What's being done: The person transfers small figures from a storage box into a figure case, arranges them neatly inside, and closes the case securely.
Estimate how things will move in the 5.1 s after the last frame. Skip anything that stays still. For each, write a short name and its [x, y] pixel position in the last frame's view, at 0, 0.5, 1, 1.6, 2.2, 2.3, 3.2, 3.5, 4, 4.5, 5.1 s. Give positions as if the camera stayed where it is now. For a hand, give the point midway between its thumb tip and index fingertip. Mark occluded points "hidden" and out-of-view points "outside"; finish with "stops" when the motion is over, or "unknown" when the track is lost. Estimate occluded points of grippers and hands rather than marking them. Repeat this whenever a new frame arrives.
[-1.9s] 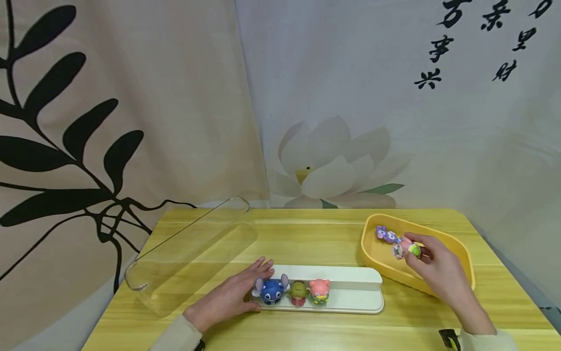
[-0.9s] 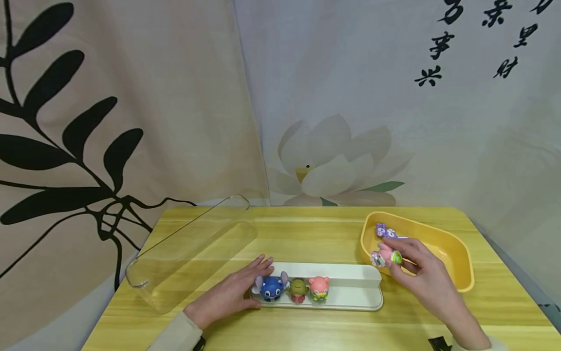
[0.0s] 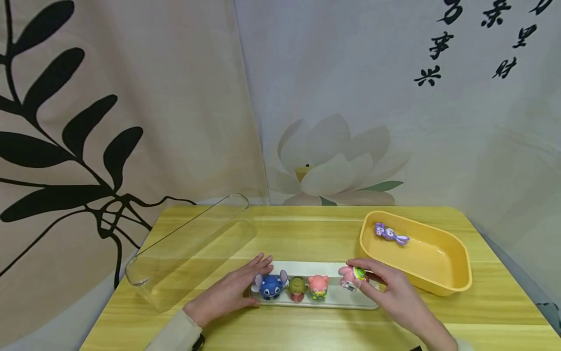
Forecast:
pink figure with green and white hat: [352, 277] [346, 281] [344, 287] stops
right hand: [345, 272] [342, 278] [341, 283] [337, 287] [334, 287] [334, 287] [335, 288] [337, 286] [337, 284] [355, 263] [376, 239]

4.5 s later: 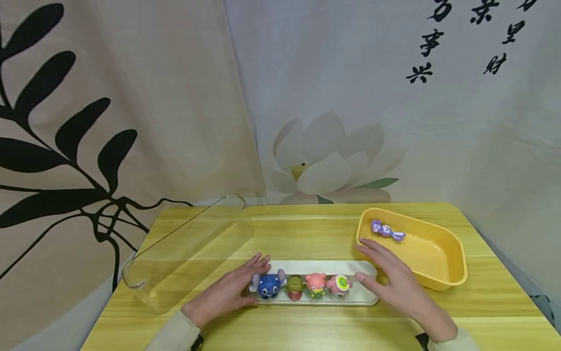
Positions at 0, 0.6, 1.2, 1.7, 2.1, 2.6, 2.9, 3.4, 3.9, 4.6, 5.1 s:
purple rabbit figure: [386, 230] [386, 230] [386, 230] [386, 230] [386, 230] [386, 230] [383, 229] [381, 230] [381, 237] [380, 241] [378, 235]
right hand: [351, 261] [371, 236] [384, 223] [394, 218] [396, 218] [390, 224] [390, 228] [389, 234] stops

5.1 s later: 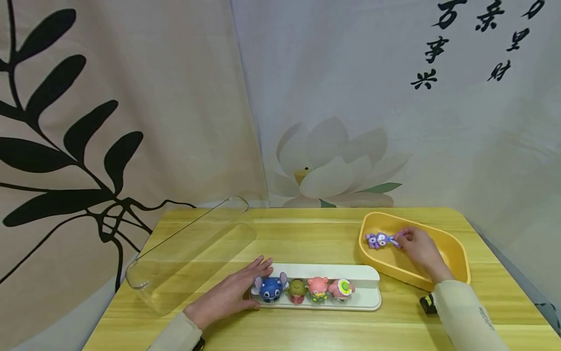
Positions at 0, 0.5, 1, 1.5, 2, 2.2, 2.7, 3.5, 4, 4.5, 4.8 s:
purple rabbit figure: [381, 240] [390, 238] [392, 235] [386, 240] [382, 251] [380, 255] [376, 270] [372, 288] [365, 290] stops
right hand: [391, 237] [399, 228] [401, 225] [394, 228] [386, 237] [384, 241] [378, 254] [369, 275] [363, 280] stops

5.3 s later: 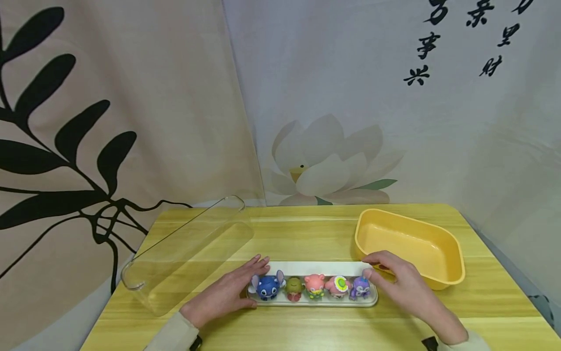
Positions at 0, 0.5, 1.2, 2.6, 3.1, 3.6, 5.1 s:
clear plastic case cover: [188, 254] [188, 254] [188, 254] [188, 254] [188, 254] [205, 231] [285, 222]
left hand: [259, 286] [261, 289] [231, 266] [132, 271] [147, 269] [161, 247] [217, 220]
right hand: [357, 266] [357, 256] [352, 244] [307, 219] [290, 216] [292, 210] [348, 213]

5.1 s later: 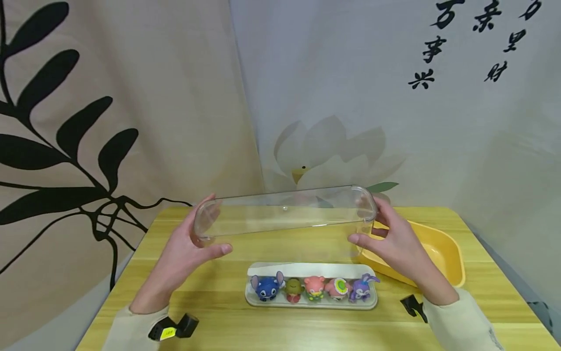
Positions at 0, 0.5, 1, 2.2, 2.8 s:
clear plastic case cover: [286, 224] [306, 239] [314, 255] [315, 268] [314, 273]
left hand: [218, 220] [237, 231] [246, 243] [255, 256] [255, 260]
right hand: [349, 216] [370, 237] [373, 251] [370, 266] [367, 269]

